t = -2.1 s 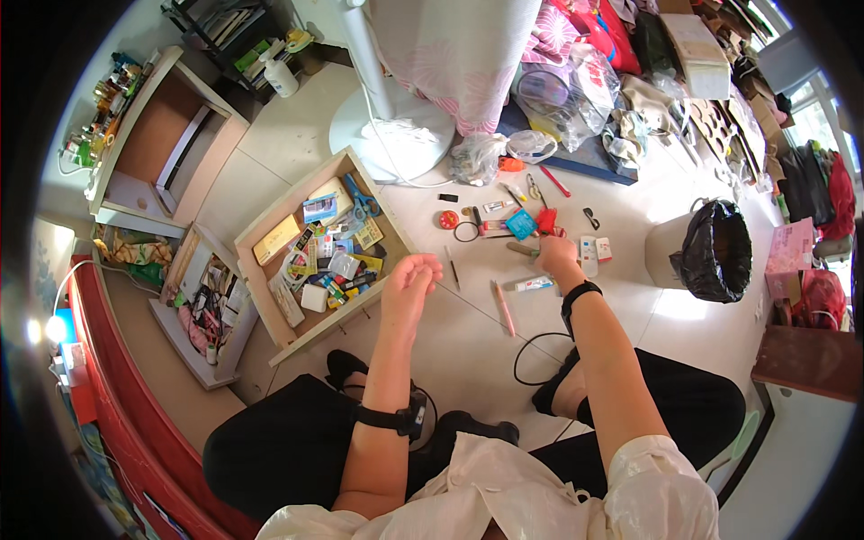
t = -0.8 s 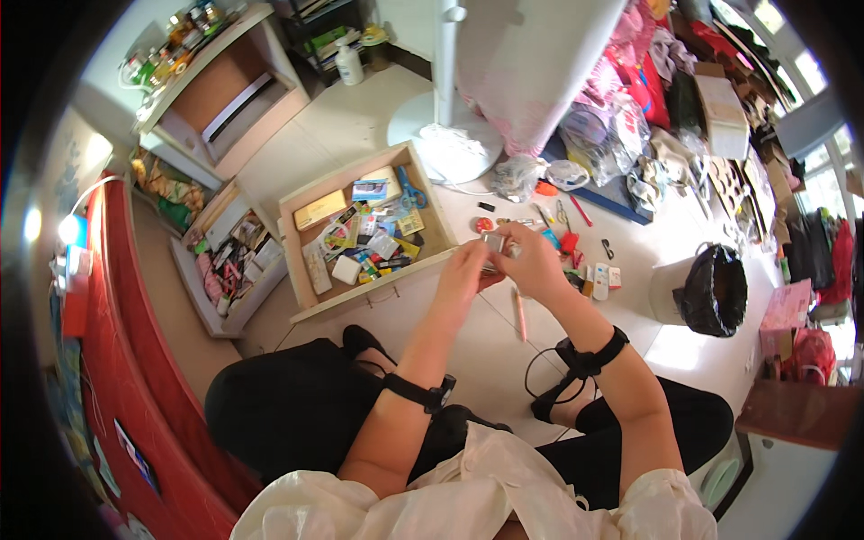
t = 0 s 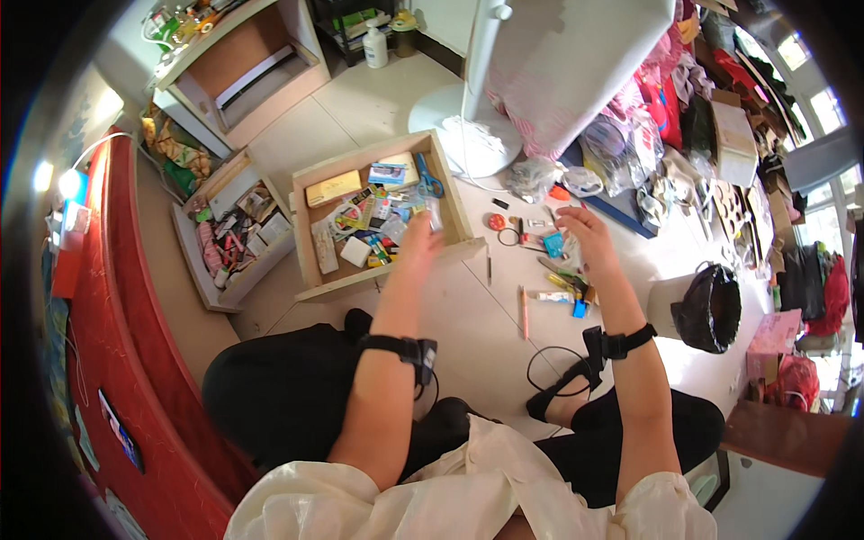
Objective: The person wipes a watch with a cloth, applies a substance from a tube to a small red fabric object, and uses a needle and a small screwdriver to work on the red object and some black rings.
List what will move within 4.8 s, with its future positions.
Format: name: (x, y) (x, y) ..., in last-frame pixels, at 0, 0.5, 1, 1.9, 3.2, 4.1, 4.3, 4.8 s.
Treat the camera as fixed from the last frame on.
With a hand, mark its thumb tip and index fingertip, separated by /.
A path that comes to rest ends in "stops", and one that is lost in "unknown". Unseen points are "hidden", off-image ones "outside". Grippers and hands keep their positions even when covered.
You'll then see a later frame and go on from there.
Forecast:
black-strapped wristwatch: (563, 273) (563, 273) (550, 272) (515, 287) (572, 352) (574, 343) (581, 328) (595, 343)
white wiping cloth: (571, 251) hidden hidden hidden (595, 273) (639, 252) (576, 299) (638, 250)
small clear plastic case: (427, 212) (420, 193) stops
left hand: (427, 217)/(431, 217) (485, 246)/(491, 240) (493, 252)/(500, 250) (500, 237)/(508, 225) (571, 312)/(579, 304) (568, 302)/(580, 298) (567, 329)/(574, 297) (577, 335)/(594, 296)
right hand: (564, 220)/(558, 214) (567, 278)/(567, 272) (550, 273)/(547, 272) (528, 354)/(514, 344) (600, 279)/(588, 267) (639, 251)/(634, 239) (588, 296)/(588, 261) (633, 263)/(637, 239)

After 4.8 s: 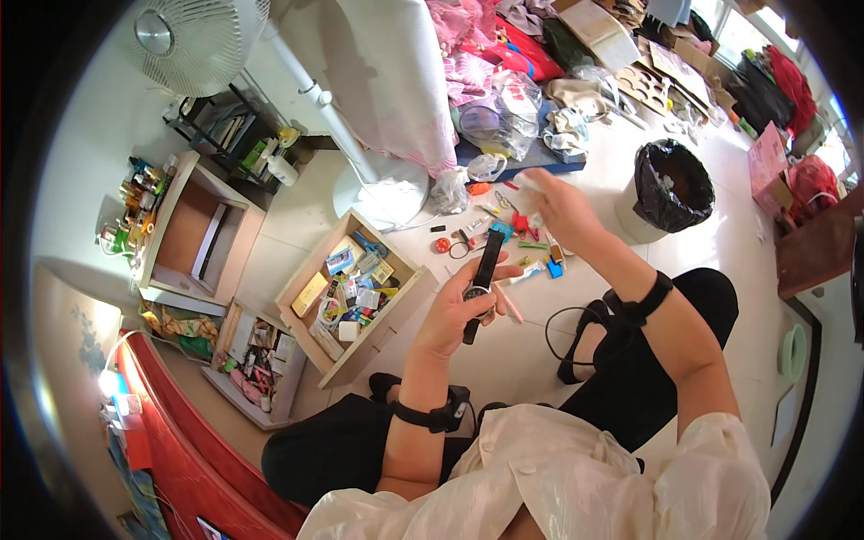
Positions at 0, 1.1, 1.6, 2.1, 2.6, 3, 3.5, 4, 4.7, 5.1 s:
black-strapped wristwatch: (477, 296) (473, 285) (484, 285) (475, 279) (457, 301) (451, 272) (457, 274) (467, 271) (448, 281) (447, 277)
white wiping cloth: (528, 193) (483, 282) (490, 245) (522, 200) (533, 202) (459, 279) (458, 303) (458, 282) (467, 282) (452, 292)
left hand: (496, 297)/(503, 256) (500, 280)/(493, 267) (501, 285)/(499, 273) (490, 281)/(488, 273) (467, 268)/(464, 277) (450, 259)/(470, 241) (438, 255)/(463, 232) (443, 259)/(467, 239) (419, 259)/(440, 234) (428, 256)/(428, 234)
right hand: (530, 207)/(523, 184) (487, 265)/(474, 249) (498, 248)/(504, 237) (516, 197)/(517, 204) (525, 182)/(518, 188) (468, 292)/(465, 270) (473, 305)/(465, 295) (478, 305)/(468, 300) (477, 289)/(464, 276) (466, 301)/(453, 292)

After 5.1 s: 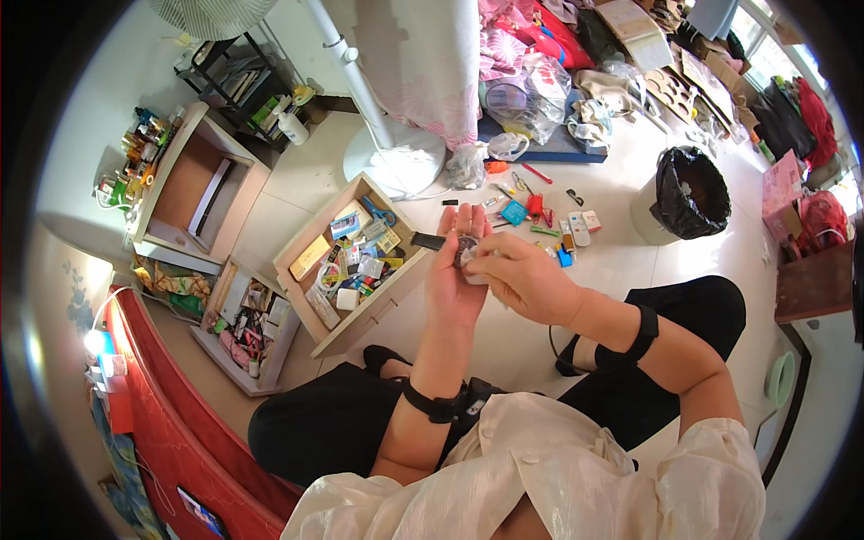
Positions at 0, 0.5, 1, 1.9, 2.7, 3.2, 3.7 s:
black-strapped wristwatch: (467, 254) (458, 266) (439, 268) (449, 263) (443, 252) (475, 258) (462, 251)
white wiping cloth: (474, 270) (483, 272) (508, 284) (481, 267) (494, 257) (491, 238) (486, 247)
left hand: (450, 230)/(451, 207) (446, 235)/(442, 224) (416, 235)/(409, 230) (418, 228)/(414, 224) (422, 227)/(442, 214) (450, 226)/(483, 212) (445, 228)/(461, 212)
right hand: (487, 282)/(475, 270) (475, 281)/(485, 265) (506, 298)/(515, 301) (480, 279)/(486, 255) (490, 271)/(503, 247) (495, 256)/(506, 228) (487, 250)/(491, 234)

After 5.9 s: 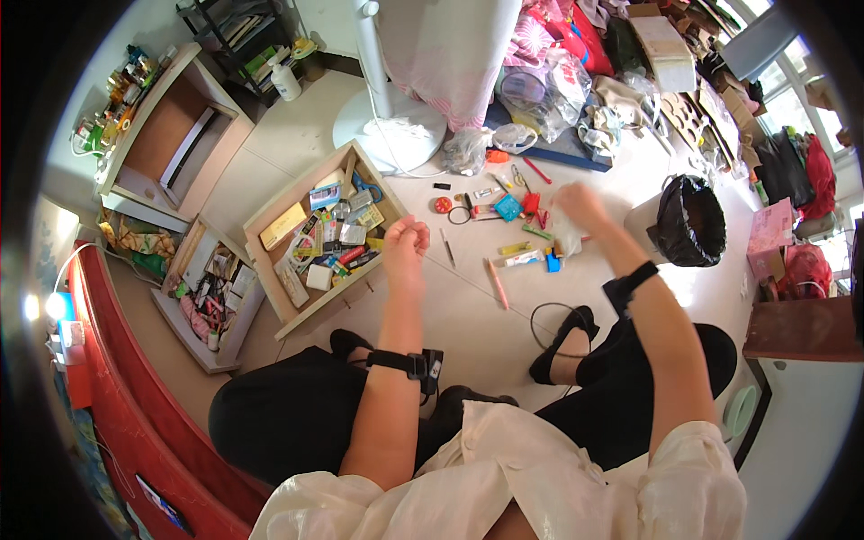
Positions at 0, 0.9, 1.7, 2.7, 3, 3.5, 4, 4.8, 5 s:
white wiping cloth: (563, 229) (440, 258) (505, 234) (604, 187) (506, 238) (503, 256) (505, 241) (528, 252) (505, 279)
white and blue ointment tube: (522, 258) (441, 290) (445, 243) (453, 291) (463, 292) (451, 256) (440, 270) (441, 257) (445, 264)
pink pen-like stick: (497, 283) (497, 283) (493, 188) (500, 219) (481, 253) (484, 266) (492, 243) (506, 202) (480, 248)
left hand: (413, 231)/(412, 217) (436, 262)/(448, 265) (468, 234)/(465, 236) (472, 247)/(481, 244) (477, 250)/(479, 265) (490, 261)/(489, 275) (463, 247)/(471, 257) (477, 243)/(482, 243) (476, 244)/(481, 240)
right hand: (554, 205)/(552, 202) (459, 281)/(451, 272) (490, 204)/(491, 207) (591, 201)/(590, 188) (519, 254)/(520, 244) (508, 275)/(524, 257) (510, 265)/(500, 240) (517, 213)/(509, 230) (485, 257)/(467, 257)

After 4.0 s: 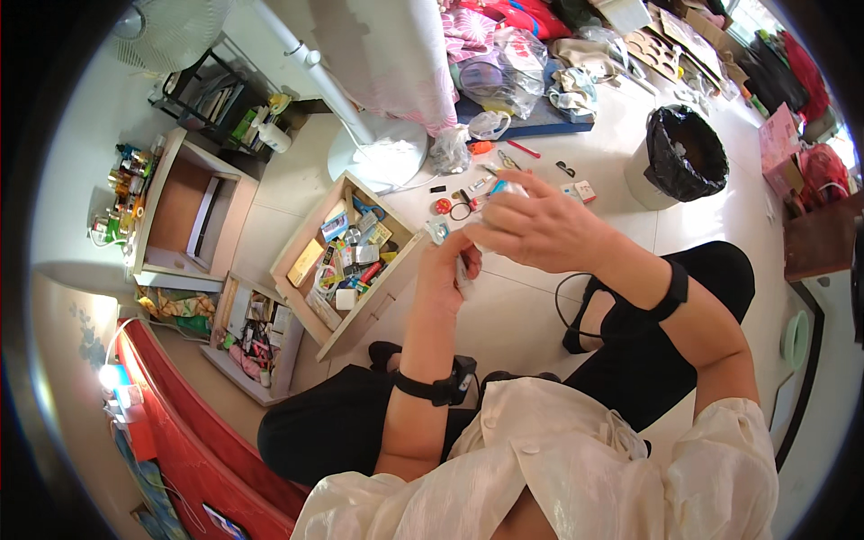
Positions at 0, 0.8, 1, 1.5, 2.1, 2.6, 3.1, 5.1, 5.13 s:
white wiping cloth: (494, 212) (523, 217) (508, 249) (482, 216) (475, 236) (518, 223) (532, 231) (478, 247) (478, 241)
white and blue ointment tube: (451, 254) (449, 241) (453, 247) (417, 244) (420, 242) (438, 238) (456, 240) (493, 275) (493, 272)
pink pen-like stick: (488, 217) (488, 175) (478, 224) (459, 231) (455, 227) (478, 232) (485, 232) hidden hidden
left hand: (464, 227)/(476, 235) (475, 221)/(484, 220) (473, 221)/(480, 217) (430, 216)/(435, 223) (433, 215)/(440, 225) (458, 218)/(460, 221) (480, 221)/(483, 227) (447, 222)/(498, 224) (446, 222)/(501, 221)
right hand: (507, 233)/(486, 212) (501, 183)/(501, 201) (481, 231)/(470, 235) (487, 228)/(483, 217) (490, 242)/(476, 217) (508, 193)/(508, 195) (512, 194)/(512, 197) (501, 234)/(479, 209) (498, 240)/(472, 215)

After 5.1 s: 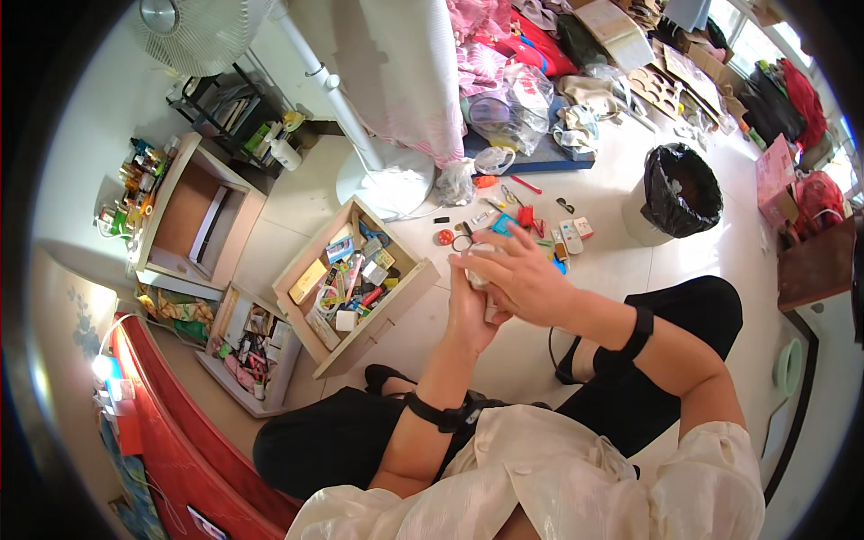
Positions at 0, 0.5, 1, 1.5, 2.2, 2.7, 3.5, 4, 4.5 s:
white wiping cloth: (478, 274) (523, 210) (470, 292) (484, 253) (472, 285) (472, 297) (511, 269) (491, 258) (506, 273)
white and blue ointment tube: (490, 304) (497, 275) (479, 283) (491, 301) (477, 303) (458, 288) (467, 255) (471, 257) (461, 254)
left hand: (449, 254)/(500, 256) (486, 256)/(502, 257) (469, 254)/(494, 251) (481, 259)/(511, 269) (467, 258)/(483, 257) (444, 262)/(459, 262) (453, 251)/(457, 243) (455, 253)/(468, 248) (453, 253)/(460, 245)
right hand: (497, 274)/(474, 249) (528, 218)/(532, 204) (485, 302)/(472, 291) (494, 258)/(484, 240) (485, 297)/(481, 283) (485, 312)/(479, 300) (494, 254)/(504, 254) (490, 264)/(488, 249) (497, 262)/(492, 244)

